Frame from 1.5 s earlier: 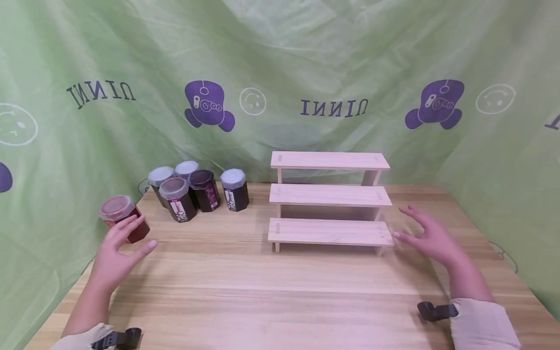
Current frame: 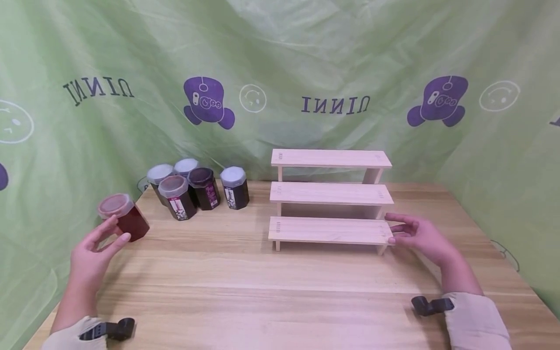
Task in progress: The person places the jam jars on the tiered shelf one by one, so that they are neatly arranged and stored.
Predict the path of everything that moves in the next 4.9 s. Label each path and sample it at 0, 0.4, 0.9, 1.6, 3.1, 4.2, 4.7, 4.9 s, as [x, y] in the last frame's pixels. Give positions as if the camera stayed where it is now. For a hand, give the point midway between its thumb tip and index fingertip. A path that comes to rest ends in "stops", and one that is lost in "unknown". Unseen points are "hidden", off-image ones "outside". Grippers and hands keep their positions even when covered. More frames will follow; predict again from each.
red jam jar: [123, 217] [123, 217] [123, 217] [123, 217] [140, 217] [163, 212] [170, 211] [175, 209]
left hand: [118, 227] [112, 227] [106, 225] [109, 217] [129, 214] [153, 209] [161, 207] [166, 207]

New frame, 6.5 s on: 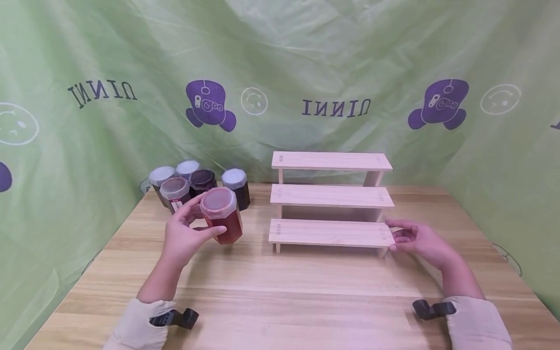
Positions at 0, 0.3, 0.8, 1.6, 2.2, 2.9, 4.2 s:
red jam jar: [221, 215] [227, 215] [238, 212] [255, 207] [265, 202] [280, 199] [325, 185]
left hand: [213, 212] [220, 212] [230, 209] [248, 203] [259, 196] [274, 192] [322, 177]

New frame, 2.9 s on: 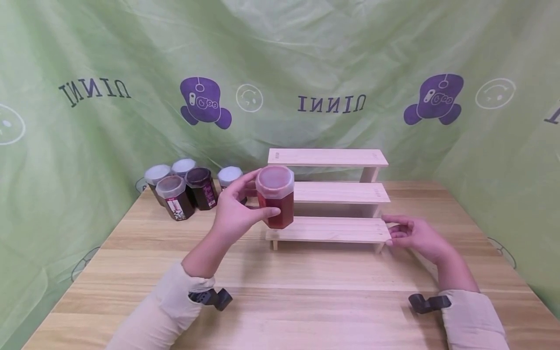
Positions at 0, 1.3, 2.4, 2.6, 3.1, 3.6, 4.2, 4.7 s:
red jam jar: [276, 196] [320, 182] [348, 151] [348, 147] [348, 144] [352, 139] stops
left hand: [270, 189] [317, 174] [344, 142] [344, 137] [344, 135] [347, 131] [348, 128] [340, 137]

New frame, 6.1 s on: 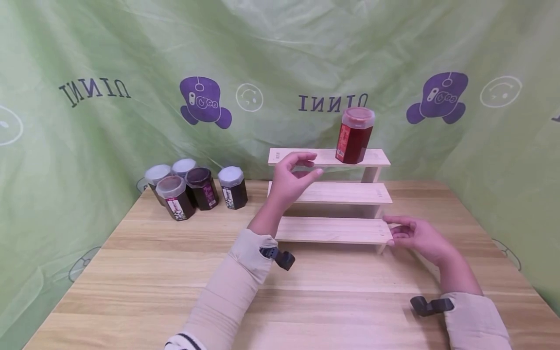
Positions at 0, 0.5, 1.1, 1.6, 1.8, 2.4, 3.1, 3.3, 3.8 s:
left hand: [319, 163] [308, 172] [287, 178] [266, 177] [259, 178] [241, 181] [229, 182] stops

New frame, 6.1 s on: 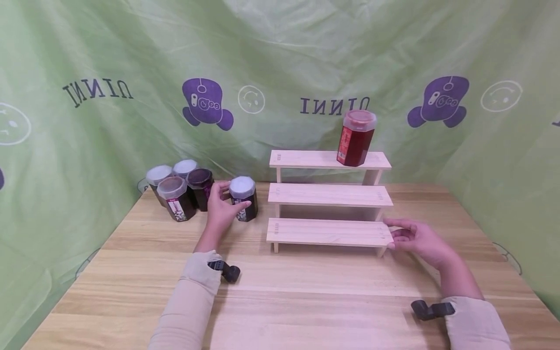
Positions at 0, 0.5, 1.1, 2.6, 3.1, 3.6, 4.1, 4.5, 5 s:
dark jam jar with pale blue lid: [244, 198] [240, 201] [236, 201] [237, 181] [245, 173] [252, 168] [262, 162] [270, 152] [280, 148]
left hand: [239, 193] [234, 194] [228, 194] [229, 172] [237, 164] [245, 157] [255, 151] [265, 140] [278, 134]

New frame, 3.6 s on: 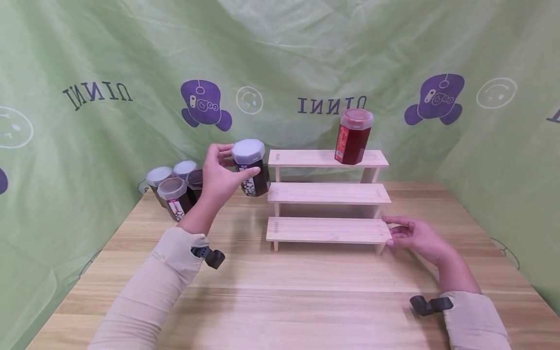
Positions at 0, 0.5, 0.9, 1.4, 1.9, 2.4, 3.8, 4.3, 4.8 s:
dark jam jar with pale blue lid: [251, 167] [260, 162] [268, 152] [279, 147] [287, 140] [290, 137] stops
left hand: [244, 157] [254, 151] [263, 140] [276, 133] [285, 128] [288, 125] [288, 125] [283, 136] [279, 140]

